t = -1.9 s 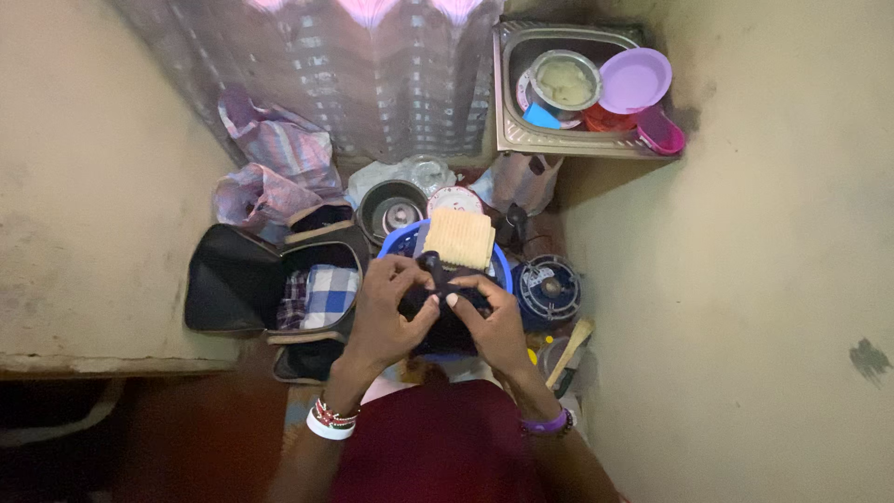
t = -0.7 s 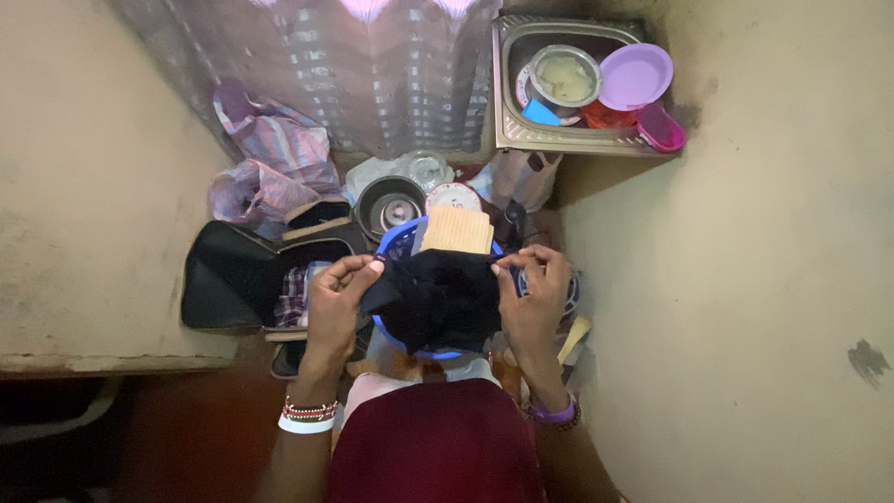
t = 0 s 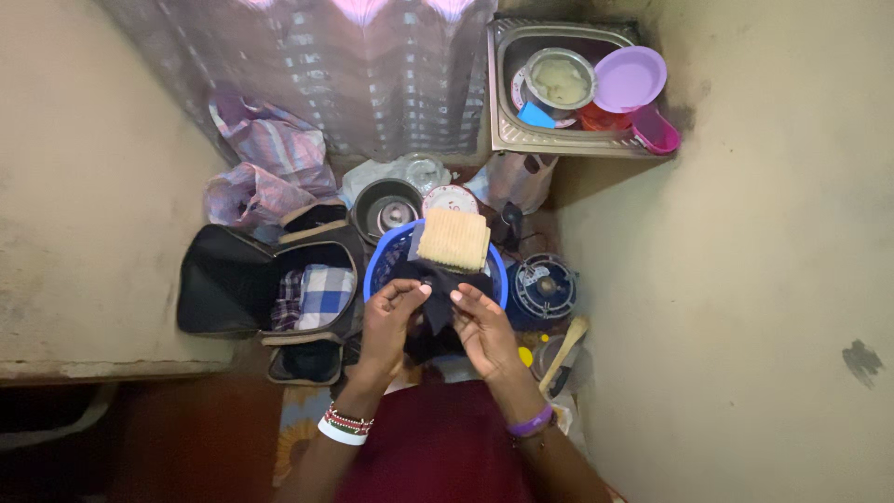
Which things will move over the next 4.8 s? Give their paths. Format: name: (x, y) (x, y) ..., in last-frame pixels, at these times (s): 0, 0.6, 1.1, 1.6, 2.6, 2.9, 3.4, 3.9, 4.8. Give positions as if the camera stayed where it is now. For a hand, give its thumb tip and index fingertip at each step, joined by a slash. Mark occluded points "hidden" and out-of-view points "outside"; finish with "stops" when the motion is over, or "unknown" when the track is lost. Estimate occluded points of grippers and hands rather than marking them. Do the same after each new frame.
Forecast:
black collared shirt: (437, 310) (440, 308) (441, 310) (431, 312) (431, 305) (432, 310) (442, 304) (445, 298) (448, 295)
left hand: (424, 290)/(422, 289) (432, 291)/(430, 291) (440, 299)/(439, 298) (409, 289)/(408, 289) (394, 282)/(393, 284) (419, 298)/(418, 298) (423, 298)/(418, 291) (427, 303)/(420, 297) (432, 308)/(433, 296)
right hand: (461, 295)/(461, 286) (455, 296)/(447, 287) (456, 291)/(446, 289) (460, 299)/(455, 295) (471, 293)/(469, 295) (443, 309)/(437, 312) (441, 301)/(436, 296) (441, 304)/(438, 301) (449, 304)/(441, 304)

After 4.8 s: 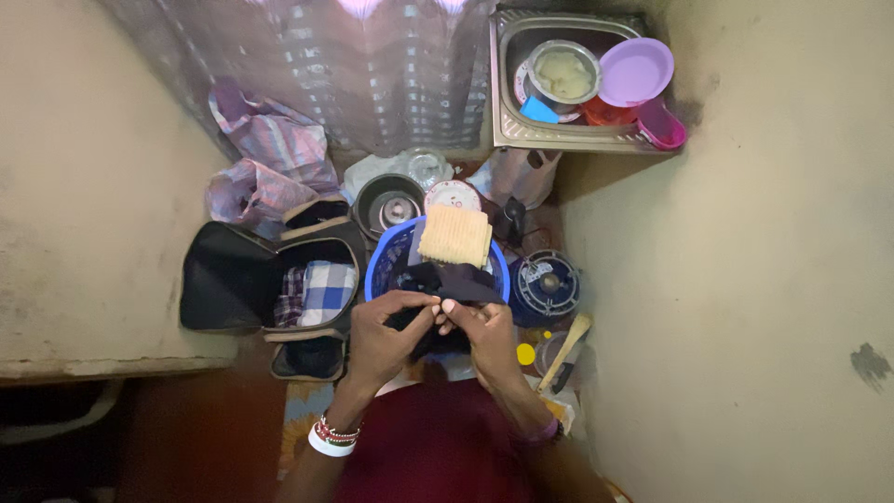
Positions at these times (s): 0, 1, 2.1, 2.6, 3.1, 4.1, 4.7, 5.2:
black collared shirt: (447, 296) (445, 296) (422, 300) (400, 310) (420, 303) (436, 312) stops
left hand: (431, 309)/(432, 298) (428, 308)/(426, 299) (374, 311)/(372, 292) (301, 295)/(291, 282) (377, 283)/(373, 266) (438, 307)/(441, 280) (428, 293)/(423, 261) (431, 295)/(427, 283)
right hand: (448, 305)/(440, 305) (445, 309)/(438, 306) (471, 290)/(465, 283) (506, 274)/(503, 267) (511, 277)/(507, 268) (449, 310)/(455, 289) (475, 291)/(469, 289) (453, 294)/(451, 291)

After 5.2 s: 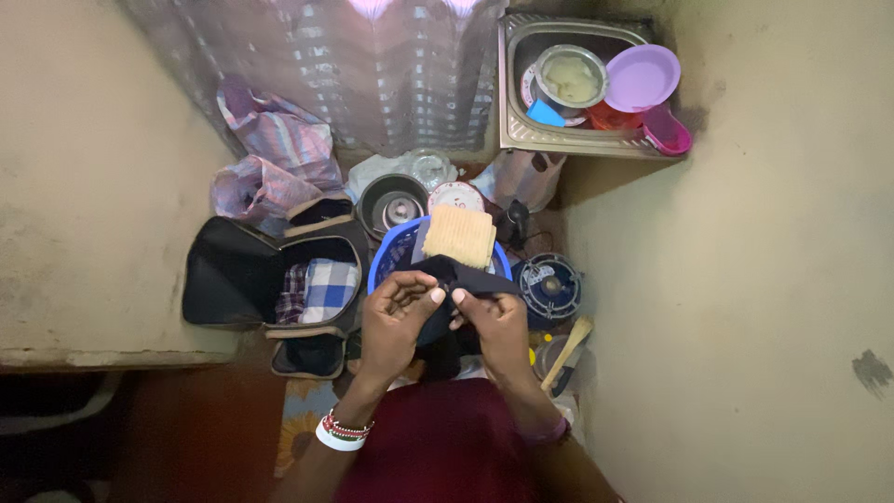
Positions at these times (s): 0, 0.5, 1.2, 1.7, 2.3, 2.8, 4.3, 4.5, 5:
left hand: (437, 295)/(433, 283) (441, 296)/(437, 287) (439, 297)/(436, 286) (435, 296)/(429, 287) (439, 297)/(435, 291) (433, 293)/(426, 283) (350, 271)/(352, 258) (302, 263)/(311, 247) (283, 266)/(295, 251)
right hand: (459, 295)/(457, 291) (460, 297)/(454, 294) (463, 301)/(453, 295) (457, 302)/(451, 298) (457, 305)/(453, 299) (454, 322)/(446, 302) (555, 262)/(560, 261) (583, 258)/(584, 259) (585, 259)/(582, 251)

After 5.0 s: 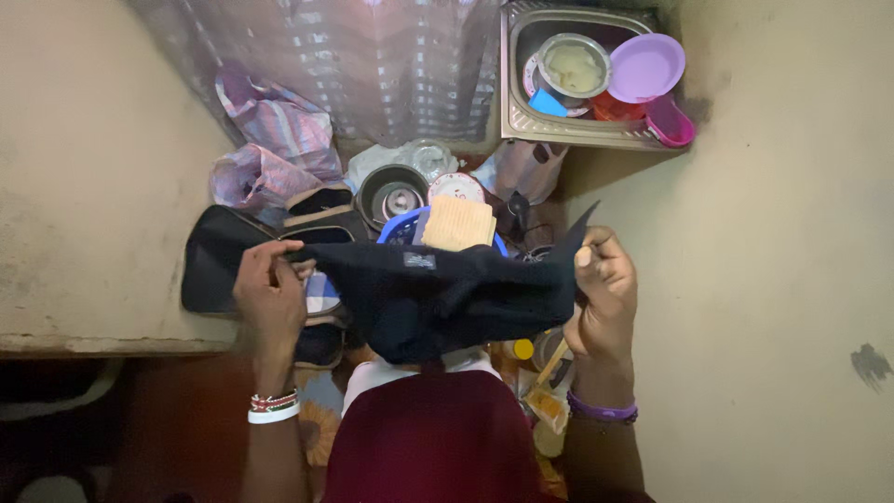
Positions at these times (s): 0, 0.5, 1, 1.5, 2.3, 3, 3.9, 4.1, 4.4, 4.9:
black collared shirt: (436, 296) (458, 316) (394, 313) (428, 305) (440, 283) (442, 277) (435, 279) (435, 276) (416, 284) (432, 315)
left hand: (282, 257)/(293, 243) (399, 298)/(400, 288) (350, 221)/(366, 207) (425, 292)/(423, 252) (425, 290)/(418, 251) (372, 310)/(370, 288) (197, 231)/(180, 228) (208, 223)/(190, 222) (260, 227)/(246, 217) (387, 276)/(380, 256)
right hand: (584, 252)/(581, 244) (536, 303)/(526, 292) (470, 375)/(455, 361) (451, 294)/(450, 288) (454, 279)/(455, 268) (521, 256)/(529, 243) (668, 228)/(642, 218) (620, 211)/(618, 201) (567, 212)/(569, 205) (495, 261)/(503, 242)

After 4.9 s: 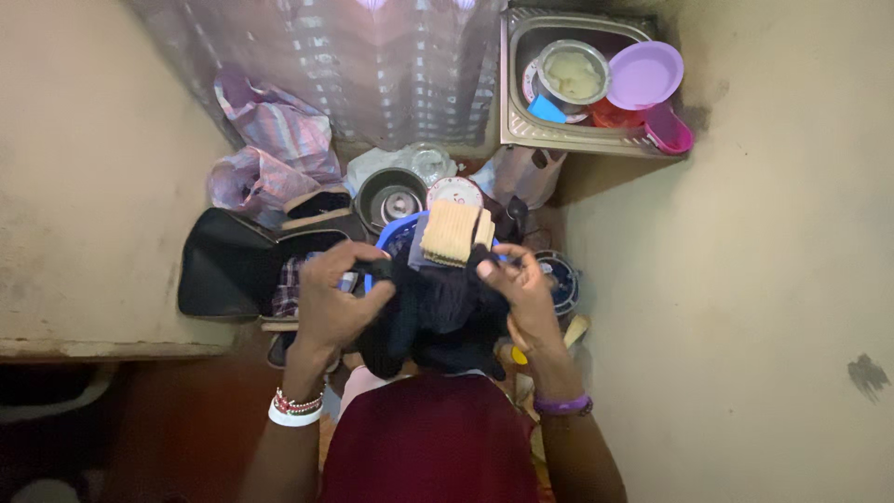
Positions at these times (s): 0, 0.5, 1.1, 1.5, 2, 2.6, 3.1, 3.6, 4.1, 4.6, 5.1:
black collared shirt: (430, 319) (443, 310) (435, 325) (432, 324) (434, 319) (427, 304) (439, 311) (428, 313) (413, 301) (407, 296) (429, 286)
left hand: (385, 279)/(379, 260) (412, 307)/(404, 288) (431, 307)/(434, 287) (421, 305)/(439, 279) (436, 290)/(431, 274) (417, 243)/(403, 240) (410, 272)/(403, 266) (427, 267)/(427, 258) (387, 231)/(389, 227) (368, 228)/(369, 222) (295, 237)/(296, 231)
right hand: (493, 265)/(501, 246) (491, 276)/(489, 262) (458, 298)/(448, 281) (451, 310)/(455, 303) (440, 319)/(453, 299) (447, 314)/(461, 298) (478, 306)/(470, 304) (434, 329)/(451, 316) (443, 331)/(442, 319) (423, 329)/(440, 314) (493, 300)/(503, 288)

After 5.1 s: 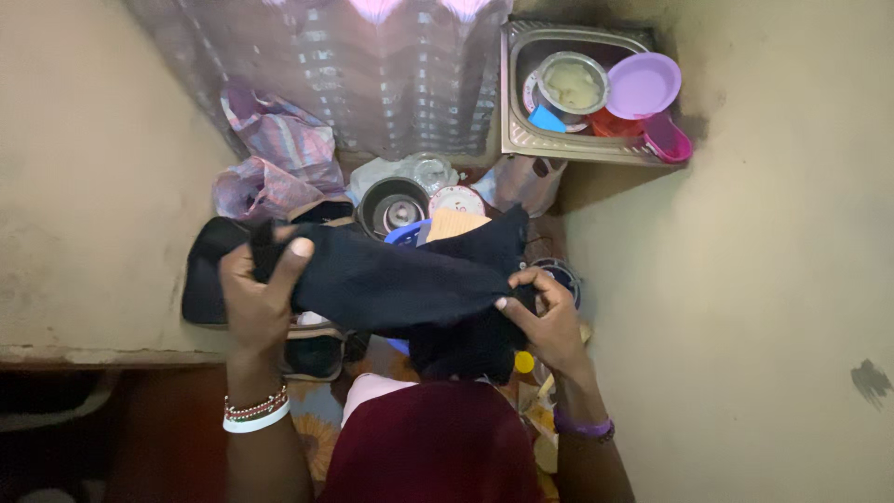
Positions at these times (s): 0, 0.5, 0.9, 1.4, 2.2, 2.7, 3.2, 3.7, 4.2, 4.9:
black collared shirt: (433, 291) (445, 306) (456, 311) (439, 325) (444, 327) (449, 327) (446, 320) (447, 324) (447, 325) (437, 323)
left hand: (303, 242)/(304, 236) (367, 274)/(365, 272) (436, 299)/(434, 297) (439, 299)/(443, 295) (443, 305)/(449, 301) (452, 314)/(451, 299) (449, 315)/(445, 302) (442, 316)/(443, 297) (450, 310)/(445, 293) (437, 307)/(440, 302)
right hand: (496, 305)/(506, 294) (522, 285)/(515, 271) (502, 286)/(514, 271) (455, 306)/(457, 294) (461, 314)/(455, 293) (463, 310)/(468, 295) (461, 309)/(472, 297) (458, 314)/(466, 295) (460, 304)/(465, 293) (449, 308)/(455, 302)

